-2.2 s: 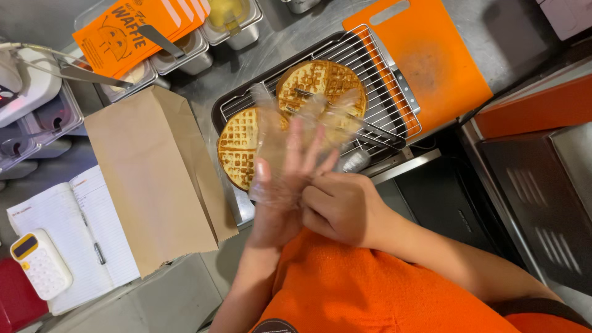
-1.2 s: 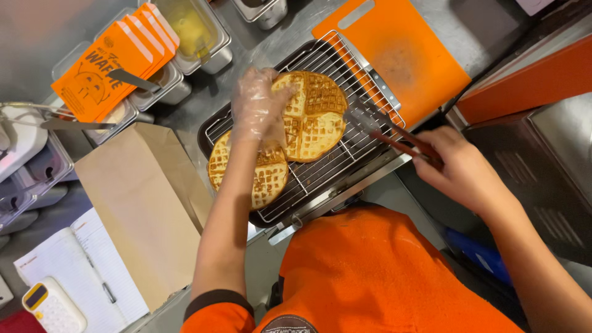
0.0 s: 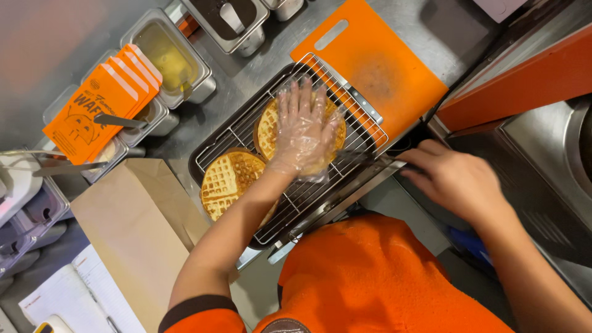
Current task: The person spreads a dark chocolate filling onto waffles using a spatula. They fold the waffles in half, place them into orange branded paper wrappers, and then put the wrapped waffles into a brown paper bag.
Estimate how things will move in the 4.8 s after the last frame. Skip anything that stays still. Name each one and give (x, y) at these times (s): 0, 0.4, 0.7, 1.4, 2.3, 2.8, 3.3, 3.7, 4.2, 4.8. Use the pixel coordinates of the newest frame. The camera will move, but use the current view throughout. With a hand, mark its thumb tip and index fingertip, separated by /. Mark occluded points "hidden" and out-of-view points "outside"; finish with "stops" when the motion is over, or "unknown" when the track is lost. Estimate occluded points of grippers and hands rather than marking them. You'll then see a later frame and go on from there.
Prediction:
round golden waffle: (301, 130) (297, 130) (300, 121) (287, 123) (286, 127) (286, 127) (286, 127) (288, 129) (290, 134) (323, 99)
metal slotted tongs: (381, 161) (387, 162) (403, 156) (359, 169) (335, 97) (335, 93) (332, 103) (351, 106) (336, 155) (346, 129)
left hand: (338, 115)/(320, 80) (336, 110)/(310, 82) (340, 152)/(342, 108) (314, 132)/(318, 99) (313, 124)/(283, 83) (312, 121)/(284, 79) (310, 122)/(283, 80) (313, 111)/(306, 77) (312, 112)/(312, 101) (158, 181)/(168, 171)
right hand: (407, 175)/(403, 158) (410, 181)/(410, 161) (427, 176)/(423, 155) (387, 174)/(379, 155) (354, 116)/(350, 100) (356, 117)/(354, 102) (352, 122)/(346, 108) (369, 125)/(371, 108) (358, 173)/(359, 150) (366, 134)/(370, 130)

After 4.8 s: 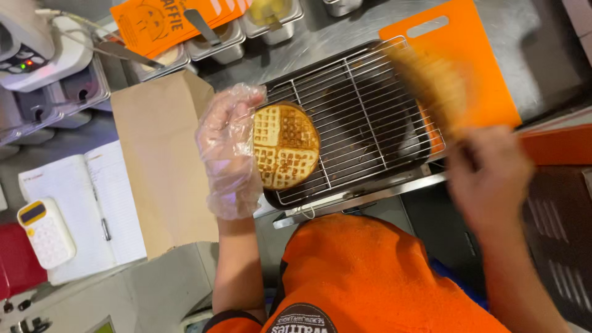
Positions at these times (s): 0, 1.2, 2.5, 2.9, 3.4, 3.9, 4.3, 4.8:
round golden waffle: (430, 88) (386, 117) (546, 27) (452, 69) (458, 82) (333, 144) (332, 149) (344, 168)
metal slotted tongs: (449, 125) (405, 129) (512, 69) (470, 90) (480, 99) (361, 144) (390, 147) (388, 166)
left hand: (246, 103)/(257, 97) (348, 92)/(343, 79) (243, 122)/(249, 114) (254, 127)/(260, 117) (277, 111)/(275, 94) (308, 131)/(336, 124) (305, 133)/(337, 130) (308, 107)/(344, 120)
right hand: (451, 139)/(459, 137) (424, 162)/(427, 157) (506, 106)/(514, 108) (484, 128)/(492, 122) (494, 135)/(501, 130) (384, 173)/(386, 158) (403, 179)/(402, 161) (403, 184)/(394, 175)

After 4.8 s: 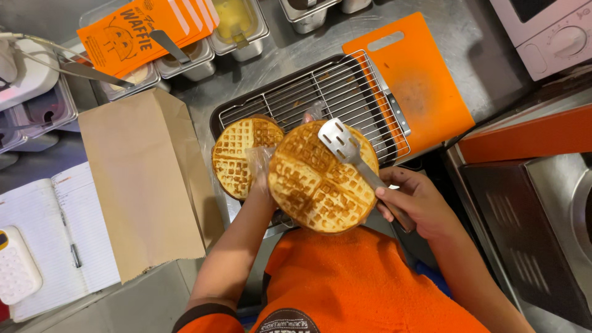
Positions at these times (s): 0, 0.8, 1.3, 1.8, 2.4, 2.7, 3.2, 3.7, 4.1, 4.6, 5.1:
round golden waffle: (323, 176) (440, 70) (346, 142) (363, 115) (343, 141) (467, 44) (536, 45) (347, 112) (317, 146) (324, 161) (319, 148)
metal slotted tongs: (364, 172) (459, 97) (392, 146) (394, 124) (375, 160) (458, 92) (503, 71) (362, 131) (349, 179) (314, 193) (365, 118)
left hand: (286, 119)/(321, 130) (289, 111)/(297, 98) (214, 123)/(235, 105) (334, 92)/(319, 46) (339, 116)/(342, 95) (220, 98)/(225, 88) (197, 129)/(206, 120) (296, 127)/(296, 100) (308, 130)/(319, 113) (207, 74)/(265, 67) (292, 136)/(320, 132)
right hand: (379, 189)/(371, 181) (462, 141)/(470, 137) (412, 164)/(418, 157) (417, 156)/(424, 147) (389, 170)/(399, 162) (462, 118)/(469, 116) (499, 119)/(503, 117) (383, 161)/(392, 160) (389, 193)/(382, 172) (380, 197)/(375, 186) (383, 154)/(392, 135)

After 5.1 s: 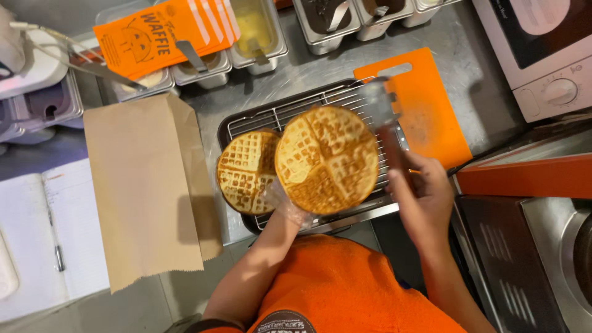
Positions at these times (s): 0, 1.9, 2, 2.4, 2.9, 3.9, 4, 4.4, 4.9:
round golden waffle: (327, 160) (299, 124) (298, 122) (281, 79) (267, 41) (297, 89) (297, 97) (336, 148) (362, 162)
metal slotted tongs: (390, 139) (435, 123) stops
chocolate-coated metal spatula: (338, 16) hidden hidden outside outside (344, 103) (356, 128) (369, 172) (395, 206)
left hand: (301, 145)/(329, 145) (255, 126)/(285, 109) (253, 124)/(284, 106) (226, 97)/(259, 67) (205, 46)/(243, 12) (227, 86)/(265, 60) (228, 92)/(268, 68) (270, 123)/(312, 110) (335, 111)/(338, 110)

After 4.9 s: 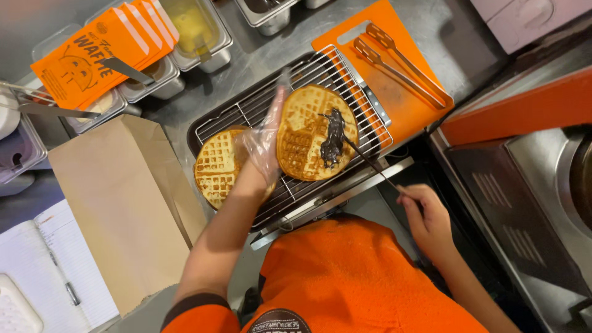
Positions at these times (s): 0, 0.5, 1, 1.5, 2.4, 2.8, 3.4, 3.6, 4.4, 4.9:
round golden waffle: (316, 133) (329, 142) (336, 138) stops
chocolate-coated metal spatula: (375, 167) (376, 173) (369, 166) (380, 172) (382, 131) (378, 142) (389, 165) (374, 165) (386, 144) (387, 176)
left hand: (278, 90)/(291, 88) (320, 119)/(320, 90) (323, 119)/(327, 89) (330, 117)/(339, 90) (330, 112)/(340, 88) (328, 111)/(337, 87) stops
right hand: (405, 202)/(402, 194) (395, 195)/(395, 181) (392, 182)/(390, 173) (404, 200)/(400, 187) (405, 162)/(398, 143) (396, 170)/(394, 159) (410, 201)/(403, 176) (400, 198)/(390, 174) (400, 180)/(396, 161) (406, 208)/(404, 190)

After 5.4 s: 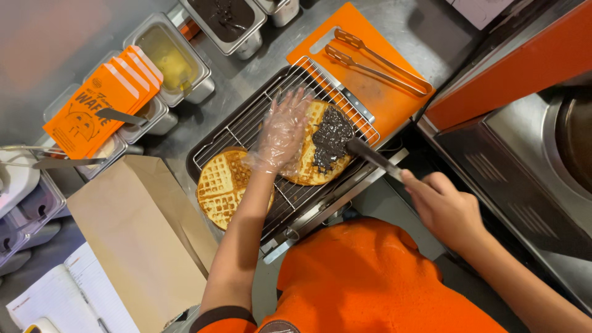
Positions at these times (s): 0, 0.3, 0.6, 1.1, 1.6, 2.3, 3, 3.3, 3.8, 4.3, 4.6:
chocolate-coated metal spatula: (382, 163) (358, 128) (347, 157) (351, 170) (342, 176) (363, 195) (379, 176) (369, 186) (365, 188) (367, 195) (363, 188)
left hand: (305, 116)/(310, 92) (304, 116)/(309, 92) (304, 114)/(309, 90) (309, 118)/(313, 92) (301, 193)/(299, 123) (299, 194)/(299, 123) (312, 134)/(305, 103) stops
right hand: (408, 194)/(399, 175) (386, 151)/(375, 134) (373, 178)/(365, 163) (376, 192)/(368, 178) (368, 197)/(359, 181) (401, 224)/(381, 201) (409, 193)/(405, 195) (402, 201)/(397, 205) (393, 199)/(389, 201) (394, 205)/(392, 209) (389, 194)/(388, 198)

